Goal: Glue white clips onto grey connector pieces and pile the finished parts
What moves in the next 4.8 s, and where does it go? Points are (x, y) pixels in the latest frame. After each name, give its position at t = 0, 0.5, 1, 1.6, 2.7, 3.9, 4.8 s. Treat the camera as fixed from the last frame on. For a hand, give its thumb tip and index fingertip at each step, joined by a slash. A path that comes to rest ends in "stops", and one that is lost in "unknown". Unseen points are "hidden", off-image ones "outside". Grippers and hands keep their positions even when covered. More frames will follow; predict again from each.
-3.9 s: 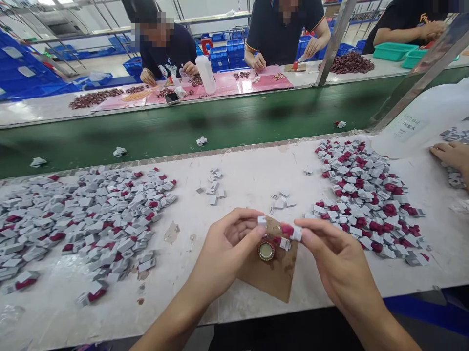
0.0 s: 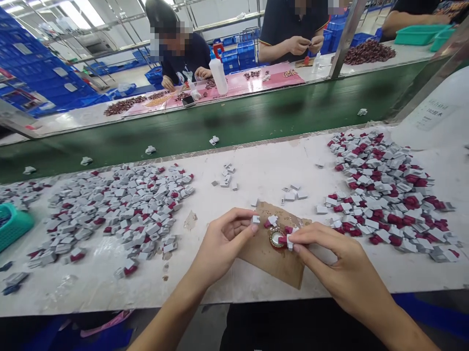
grey and maroon connector piece: (286, 241) (300, 218) (302, 208) (263, 129) (205, 137) stops
grey and maroon connector piece: (362, 112) (362, 112) (362, 112) hidden (300, 190) (277, 226) (299, 199)
small white clip: (256, 219) (274, 213) (289, 209) hidden hidden hidden hidden
small white clip: hidden hidden hidden hidden hidden (240, 221) (289, 201)
left hand: (260, 223)/(260, 217) (283, 217)/(280, 213) (299, 214)/(296, 210) (262, 139)/(264, 139) (224, 165)/(228, 165) (239, 223)/(242, 216) (304, 209)/(294, 203)
right hand: (295, 241)/(285, 244) (304, 221)/(300, 217) (304, 212)/(303, 208) (314, 127)/(310, 119) (305, 196)/(305, 199) (295, 240)/(289, 244) (312, 203)/(313, 200)

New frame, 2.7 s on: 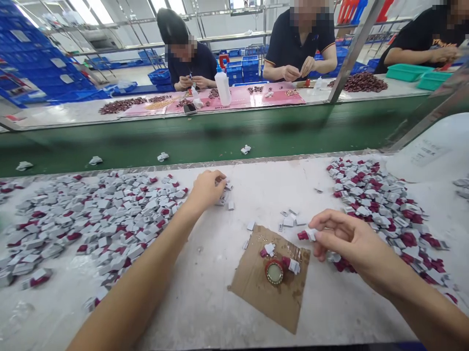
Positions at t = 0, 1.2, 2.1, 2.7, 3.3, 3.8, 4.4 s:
grey and maroon connector piece: (308, 235) (286, 286) (309, 251) (305, 206) (253, 144) (245, 152) (245, 152)
grey and maroon connector piece: hidden hidden hidden hidden hidden (349, 190) (324, 242)
small white clip: hidden (236, 247) (292, 237) (293, 201) hidden hidden hidden
left hand: (222, 182)/(226, 181) (235, 250)/(238, 242) (308, 250)/(296, 238) (302, 210)/(296, 205) (254, 148)/(249, 146) (240, 191)/(233, 181) (226, 218)/(229, 218)
right hand: (308, 230)/(307, 231) (296, 280)/(289, 285) (317, 243)/(318, 239) (309, 207)/(303, 197) (355, 179)/(344, 175) (348, 192)/(346, 189) (313, 245)/(316, 238)

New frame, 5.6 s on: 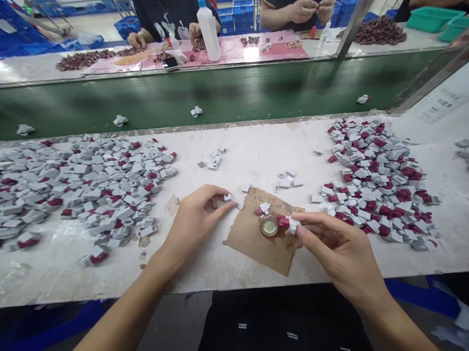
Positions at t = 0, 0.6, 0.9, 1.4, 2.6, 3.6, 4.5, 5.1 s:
grey and maroon connector piece: (289, 224) (278, 227) (276, 228) (284, 216) (285, 133) (206, 101) stops
grey and maroon connector piece: (362, 99) (362, 99) (362, 99) (362, 99) (362, 99) (285, 152) (275, 226) (280, 220)
small white clip: (228, 197) (227, 201) (227, 201) (251, 200) hidden hidden hidden hidden
small white clip: hidden hidden hidden hidden hidden hidden (216, 182) (216, 202)
left hand: (233, 202)/(230, 199) (227, 205)/(232, 198) (227, 205)/(231, 200) (257, 207)/(253, 199) (282, 139)/(281, 140) (284, 160)/(287, 163) (213, 185)/(220, 183) (214, 201)/(217, 205)
right hand: (294, 225)/(290, 219) (291, 230)/(283, 224) (290, 232)/(279, 227) (293, 214)/(287, 209) (290, 134)/(286, 132) (285, 159)/(285, 156) (285, 229)/(275, 235) (287, 226)/(280, 227)

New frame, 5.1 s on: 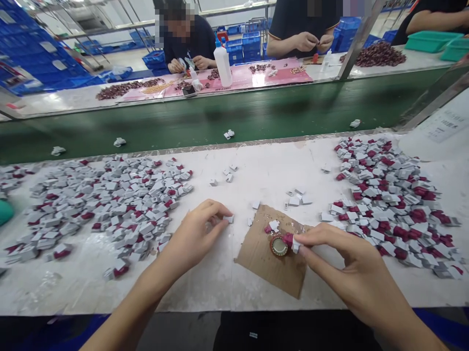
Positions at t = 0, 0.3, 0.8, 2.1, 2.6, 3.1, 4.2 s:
grey and maroon connector piece: (292, 242) (303, 217) (307, 206) (191, 128) stops
grey and maroon connector piece: (355, 123) (355, 123) (355, 123) (298, 126) (297, 218) (288, 246) (324, 212)
small white clip: (229, 218) (251, 213) (295, 202) hidden hidden hidden hidden
left hand: (228, 218)/(230, 221) (254, 217)/(253, 213) (307, 207)/(301, 203) (301, 133)/(300, 129) (303, 220)/(297, 222) (213, 185)/(214, 183) (308, 214)/(300, 206)
right hand: (298, 246)/(292, 247) (309, 219)/(306, 215) (316, 209)/(312, 204) (298, 117)/(298, 125) (304, 222)/(298, 222) (298, 248)/(289, 248) (329, 210)/(325, 210)

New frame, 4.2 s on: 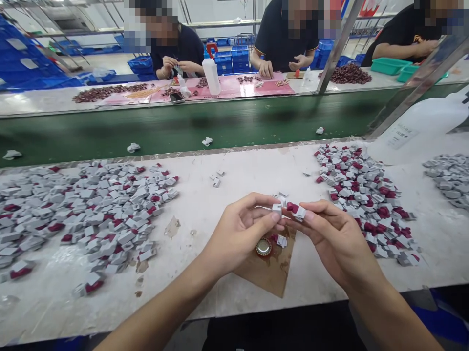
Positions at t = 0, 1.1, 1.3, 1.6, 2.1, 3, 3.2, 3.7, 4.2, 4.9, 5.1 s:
grey and maroon connector piece: (295, 210) (256, 135) (254, 136) (181, 131) stops
grey and maroon connector piece: (320, 131) (320, 131) (280, 113) (253, 105) (280, 184) (272, 246) (272, 247) (290, 206) (299, 204) (268, 138) (256, 132)
grey and maroon connector piece: hidden hidden hidden hidden hidden (343, 130) (343, 130) (343, 130) (343, 130) (316, 130) (313, 130)
small white clip: hidden hidden hidden hidden hidden (217, 186) (221, 197) (266, 203) (284, 204) hidden hidden
left hand: (287, 214)/(281, 208) (257, 135)/(254, 136) (254, 138)/(252, 137) (273, 146)/(271, 137) (283, 193)/(286, 190) (217, 188)/(220, 187) (223, 204)/(228, 196) (273, 206)/(270, 203) (292, 209)/(290, 204) (265, 145)/(266, 145) (257, 135)/(255, 136)
right hand: (304, 210)/(302, 210) (285, 129)/(288, 123) (281, 126)/(284, 126) (273, 129)/(278, 137) (283, 189)/(287, 189) (281, 250)/(273, 247) (281, 250)/(271, 248) (302, 207)/(296, 203) (307, 207)/(303, 200) (308, 142)/(302, 132) (302, 125)/(305, 122)

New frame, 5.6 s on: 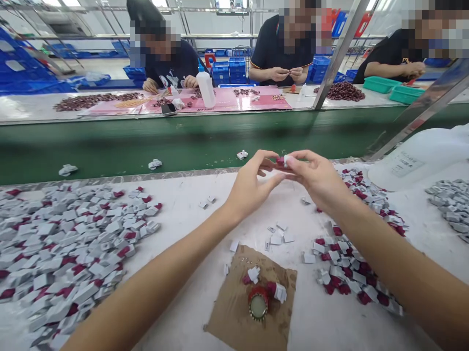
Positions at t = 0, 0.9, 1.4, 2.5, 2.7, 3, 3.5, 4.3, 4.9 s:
grey and maroon connector piece: (284, 161) (281, 330) (269, 342) (303, 270) (299, 275) (302, 237) (293, 186) (260, 151) (260, 151)
grey and maroon connector piece: hidden hidden hidden (374, 177) (374, 177) (374, 177) (374, 177) (304, 157) (288, 270)
small white clip: hidden hidden (214, 224) (286, 259) (285, 263) (291, 231) (286, 185) hidden hidden
left hand: (281, 173)/(278, 160) (204, 205)/(204, 208) (213, 234)/(218, 221) (296, 271)/(295, 261) (297, 274)/(294, 268) (302, 240)/(300, 235) (292, 190)/(291, 189) (301, 168)/(299, 161) (287, 261)/(289, 254)
right hand: (282, 156)/(284, 160) (293, 314)/(281, 311) (283, 326)/(269, 324) (307, 264)/(302, 253) (296, 281)/(296, 264) (299, 241)/(296, 229) (298, 189)/(293, 183) (304, 152)/(304, 155) (296, 264)/(284, 256)

